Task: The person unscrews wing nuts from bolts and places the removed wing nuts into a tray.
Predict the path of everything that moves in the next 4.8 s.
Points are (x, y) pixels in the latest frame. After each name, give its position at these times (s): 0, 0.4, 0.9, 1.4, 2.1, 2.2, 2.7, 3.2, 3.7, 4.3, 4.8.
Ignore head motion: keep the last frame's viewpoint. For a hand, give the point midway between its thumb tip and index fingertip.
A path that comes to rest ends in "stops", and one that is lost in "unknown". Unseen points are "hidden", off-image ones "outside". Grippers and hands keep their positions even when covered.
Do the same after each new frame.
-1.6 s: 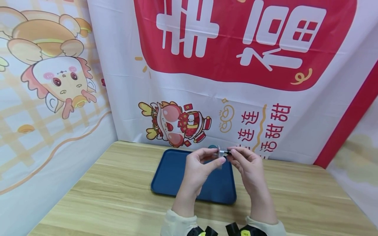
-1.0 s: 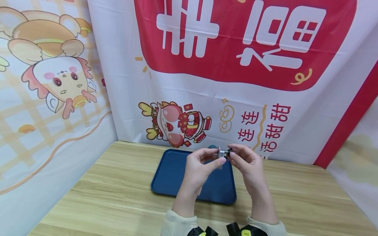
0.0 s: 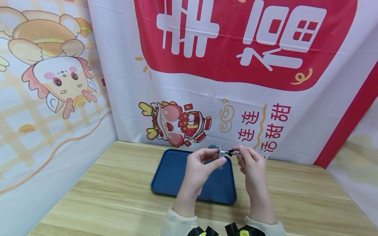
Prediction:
right hand: (233, 146) (231, 147) (229, 148) (227, 148) (226, 148) (226, 147) (229, 146) (226, 148) (224, 148) (224, 150) (234, 145)

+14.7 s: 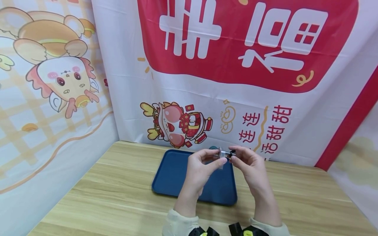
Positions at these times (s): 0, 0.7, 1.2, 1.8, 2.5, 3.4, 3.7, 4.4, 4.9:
right hand: (228, 152) (230, 150) (235, 148) (231, 150) (228, 150) (233, 148) (231, 149) (228, 150) (228, 151)

